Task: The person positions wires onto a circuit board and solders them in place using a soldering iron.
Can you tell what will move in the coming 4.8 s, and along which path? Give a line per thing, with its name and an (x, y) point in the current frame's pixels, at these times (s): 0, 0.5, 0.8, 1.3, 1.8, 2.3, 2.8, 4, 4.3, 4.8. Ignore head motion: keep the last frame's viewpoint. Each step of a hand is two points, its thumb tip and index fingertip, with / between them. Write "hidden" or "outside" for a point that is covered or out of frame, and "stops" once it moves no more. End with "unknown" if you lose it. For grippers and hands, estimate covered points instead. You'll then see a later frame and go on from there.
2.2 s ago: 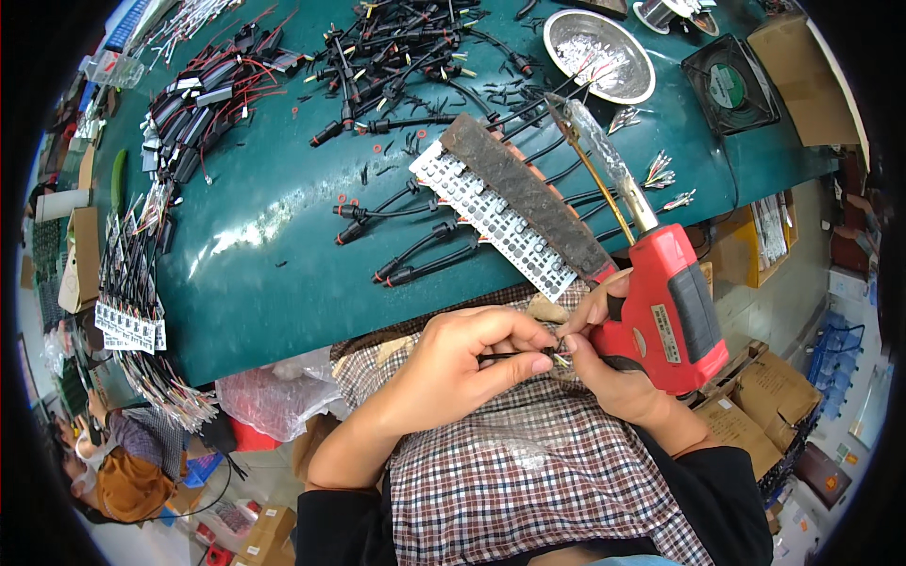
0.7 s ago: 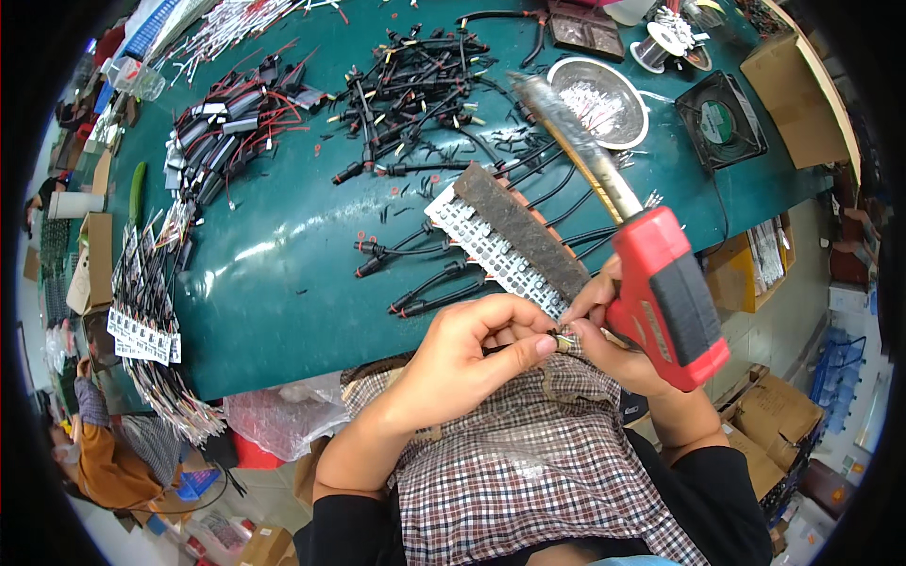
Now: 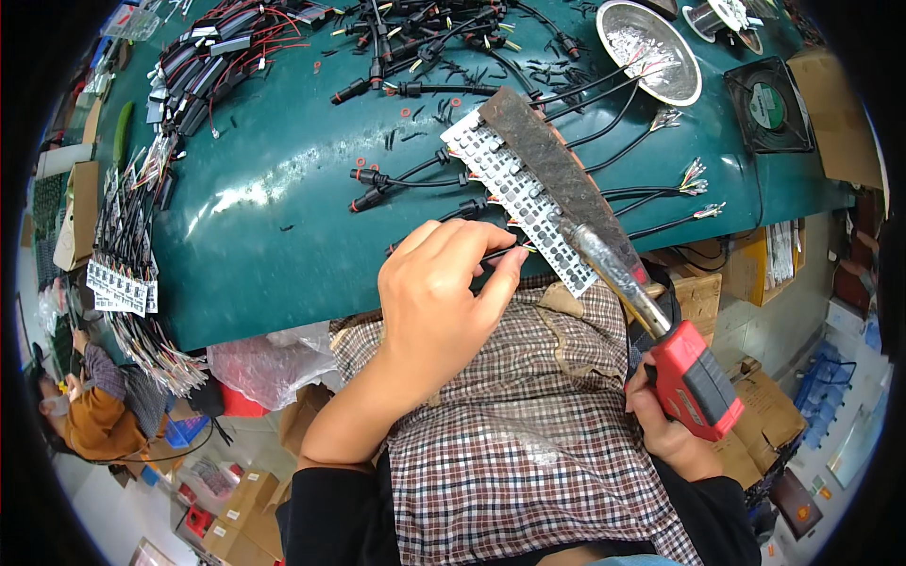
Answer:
red soldering gun: (679, 357) (664, 349) (662, 347) (670, 346) (681, 348) (683, 352) (685, 357) (669, 358) (681, 365) (679, 364)
right hand: (624, 398)/(630, 376) (614, 392)/(620, 359) (624, 379)/(629, 380) (627, 382)/(636, 377) (635, 383)/(643, 379) (631, 389)/(629, 380) (630, 395)/(631, 367) (619, 400)/(624, 379) (623, 405)/(624, 384) (623, 400)/(624, 376)

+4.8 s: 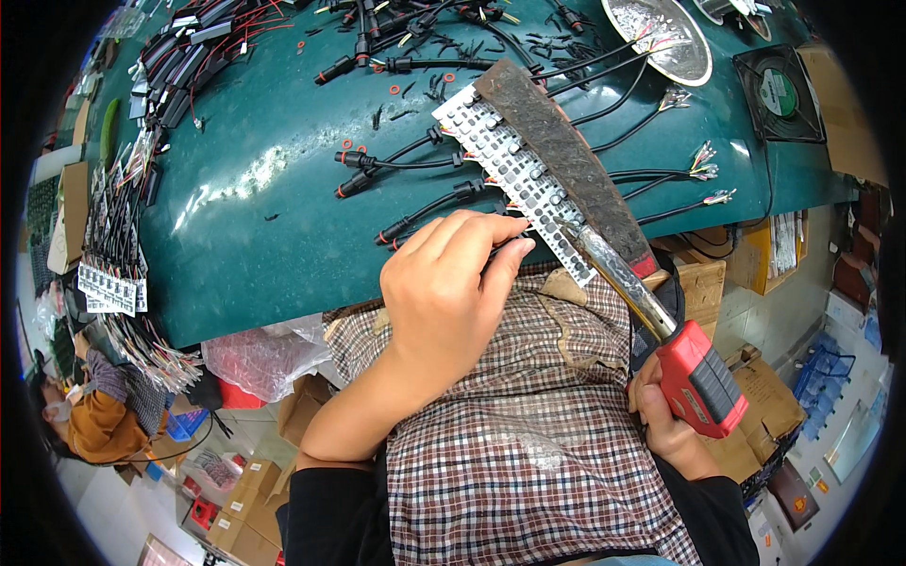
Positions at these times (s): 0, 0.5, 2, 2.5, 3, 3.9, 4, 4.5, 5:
red soldering gun: (687, 357) (684, 360) (674, 362) (677, 368) (679, 370) (688, 370) (688, 370) (678, 373) (673, 367)

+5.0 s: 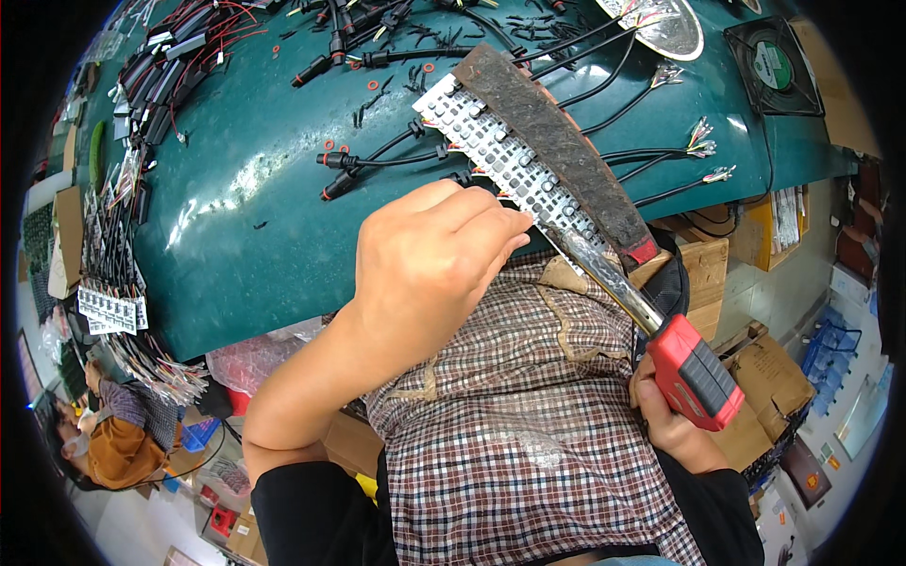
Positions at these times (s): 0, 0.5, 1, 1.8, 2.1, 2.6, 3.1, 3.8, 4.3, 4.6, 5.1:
red soldering gun: (678, 351) (680, 352) (699, 359) (713, 345) (718, 339) (722, 324) (719, 315) (721, 319) (719, 327) (722, 325) (706, 263)
black connector cable: hidden hidden hidden hidden hidden hidden hidden (292, 149) (265, 142) (328, 183) (568, 326)
left hand: (507, 240)/(516, 221) (509, 239)/(519, 224) (507, 238)/(517, 225) (507, 244)/(514, 227) (506, 242)/(511, 222) (392, 134)/(376, 121) (208, 73)/(179, 87) (295, 165)/(279, 141) (251, 146)/(249, 138) (306, 200)/(313, 178) (564, 329)/(570, 315)
right hand: (627, 393)/(631, 372) (628, 390)/(632, 368) (638, 392)/(636, 380) (658, 376)/(658, 367) (662, 370)/(664, 365) (675, 350)/(674, 333) (670, 344)/(669, 331) (672, 346)/(667, 339) (663, 358)/(666, 352) (657, 356)/(669, 344) (599, 328)/(627, 276)

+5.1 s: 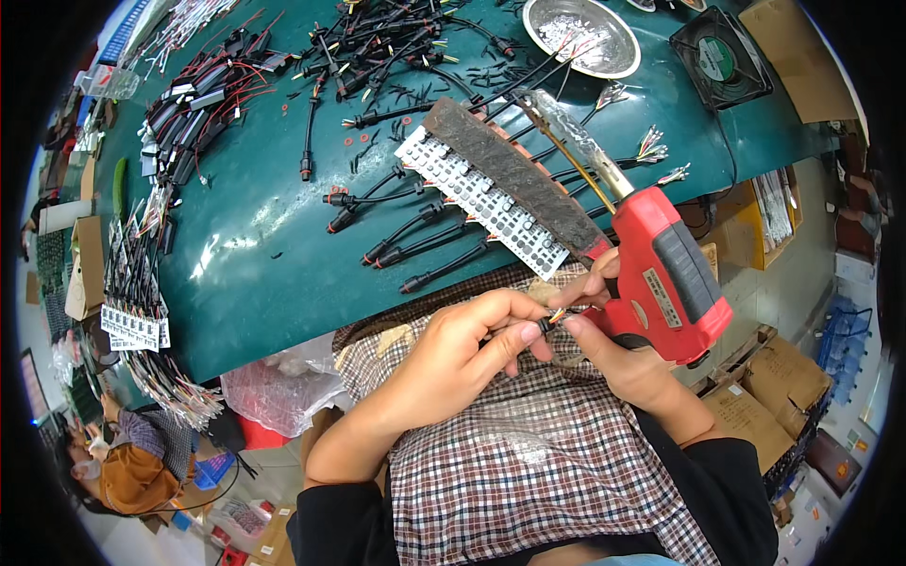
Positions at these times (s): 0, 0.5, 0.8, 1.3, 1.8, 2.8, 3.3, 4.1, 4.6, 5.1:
red soldering gun: (655, 250) (649, 284) (665, 247) (665, 250) (674, 263) (666, 289) (673, 345) (657, 333) (668, 336) (672, 346)
black connector cable: (538, 325) (536, 320) (529, 313) (527, 326) (506, 329) (491, 288) (487, 276) hidden hidden (483, 279)
left hand: (535, 328)/(542, 318) (545, 323)/(537, 301) (535, 320)/(535, 304) (543, 328)/(539, 303) (534, 322)/(520, 300) (503, 283)/(492, 272) (496, 270)/(488, 264) (488, 271)/(490, 264) (490, 269)/(492, 262) (499, 264)/(490, 257)
right hand: (566, 324)/(583, 273) (569, 308)/(584, 286) (567, 307)/(597, 253) (560, 318)/(600, 265) (559, 324)/(596, 276) (584, 334)/(596, 290) (624, 388)/(626, 366) (616, 381)/(615, 349) (623, 384)/(623, 352) (624, 392)/(627, 369)

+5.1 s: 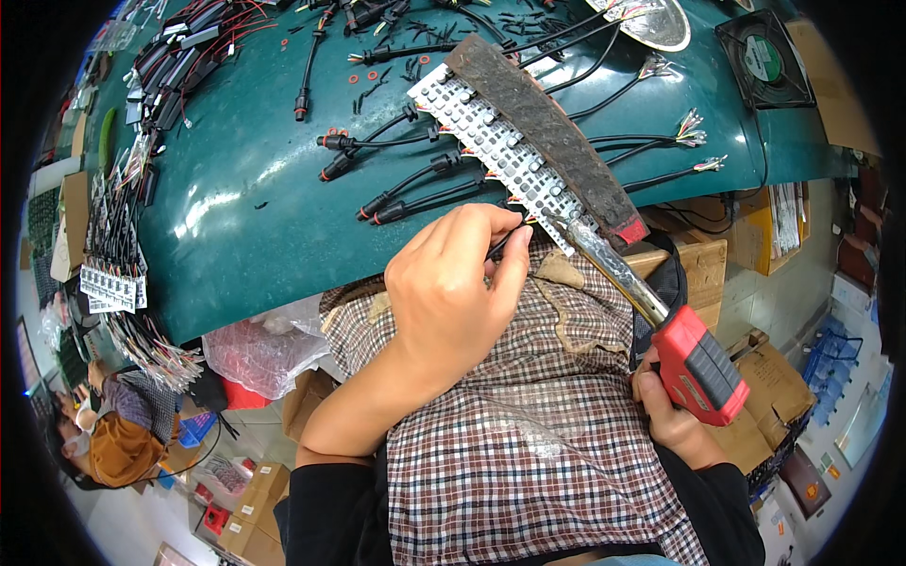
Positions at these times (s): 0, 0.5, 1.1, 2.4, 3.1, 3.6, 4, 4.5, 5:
left hand: (517, 231)/(509, 223) (520, 232)/(513, 222) (521, 232)/(515, 225) (522, 230)/(519, 219) (517, 238)/(518, 228) (518, 238)/(516, 228) (515, 238)/(516, 228) (518, 233)/(523, 218) (523, 233)/(527, 221)

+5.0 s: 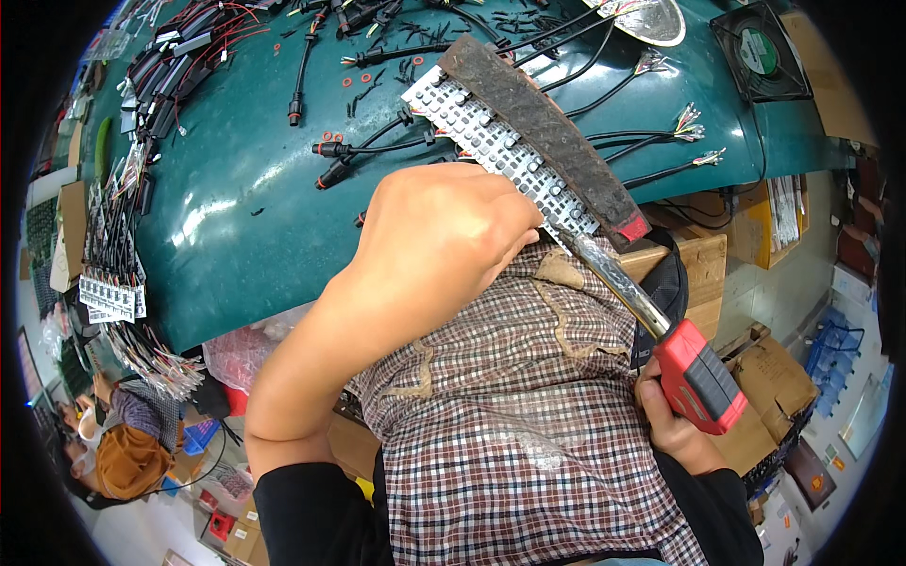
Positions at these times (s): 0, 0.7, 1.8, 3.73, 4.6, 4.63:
red soldering gun: (687, 355) (678, 352) (809, 345) (736, 346) (740, 330) (739, 330)
left hand: (520, 233)/(524, 220) (518, 235)/(516, 221) (520, 233)/(515, 225) (525, 231)/(511, 229) (461, 140)/(442, 131) (427, 96)/(408, 94)
right hand: (631, 392)/(636, 375) (629, 385)/(637, 367) (780, 334)/(789, 320) (677, 370)/(684, 366) (681, 355)/(685, 342) (681, 356)/(685, 341)

